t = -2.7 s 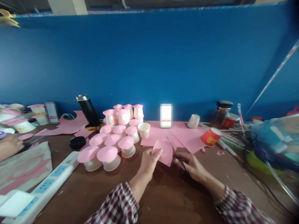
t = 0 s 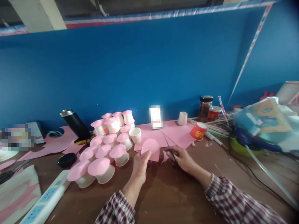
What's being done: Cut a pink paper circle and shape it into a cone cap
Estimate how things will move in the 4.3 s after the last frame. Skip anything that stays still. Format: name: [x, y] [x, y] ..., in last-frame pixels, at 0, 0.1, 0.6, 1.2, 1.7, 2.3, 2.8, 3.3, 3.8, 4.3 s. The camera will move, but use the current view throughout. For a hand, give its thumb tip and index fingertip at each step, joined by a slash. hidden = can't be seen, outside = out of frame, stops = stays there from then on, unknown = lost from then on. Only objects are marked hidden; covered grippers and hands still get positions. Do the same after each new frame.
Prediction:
right hand: [166, 152]/[165, 150] [166, 152]/[164, 151] [166, 153]/[164, 151] [166, 154]/[164, 151] [164, 156]/[163, 152] [165, 155]/[163, 151] [165, 156]/[163, 151] [164, 158]/[161, 153] stops

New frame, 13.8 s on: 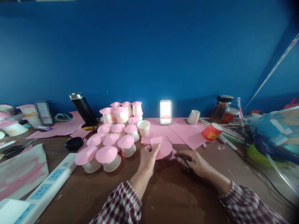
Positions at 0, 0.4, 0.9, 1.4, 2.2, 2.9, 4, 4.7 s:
black-handled scissors: [180, 156] [181, 156] [181, 156] [181, 155] [182, 156] [181, 156] [181, 156] [185, 147]
right hand: [177, 160]/[173, 156] [178, 159]/[173, 156] [178, 158]/[173, 155] [178, 160]/[174, 157] [179, 159]/[175, 158] [179, 159]/[176, 160] [179, 160]/[177, 162] [181, 151]/[178, 149]

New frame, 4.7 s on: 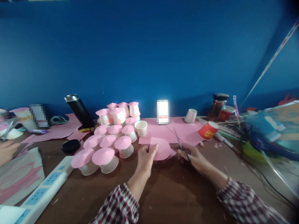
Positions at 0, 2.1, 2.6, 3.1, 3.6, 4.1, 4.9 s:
pink paper cutout: [161, 149] [173, 150] [174, 143] [158, 137] [159, 138] [159, 140] [161, 140]
black-handled scissors: [181, 146] [186, 145] [191, 143] [173, 149] stops
left hand: [158, 145]/[159, 146] [167, 157]/[163, 151] [182, 150]/[179, 146] [163, 140]/[160, 141] [163, 141]/[161, 141] [163, 142]/[161, 143] [163, 143]/[161, 145]
right hand: [177, 150]/[175, 149] [180, 151]/[179, 142] [183, 144]/[183, 139] [170, 153]/[169, 147] [171, 154]/[169, 154] [170, 154]/[167, 152] [170, 155]/[167, 151]

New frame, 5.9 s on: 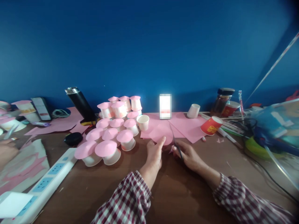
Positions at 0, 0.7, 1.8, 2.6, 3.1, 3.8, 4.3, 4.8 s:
black-handled scissors: [176, 144] [176, 143] [176, 144] [177, 145] [177, 145] [182, 141] [188, 138] [181, 144]
right hand: [172, 148]/[169, 145] [172, 149]/[169, 145] [174, 149]/[170, 145] [173, 149]/[170, 146] [174, 149]/[171, 147] [177, 146]/[174, 141] [183, 141]/[182, 134] [176, 147]/[173, 140]

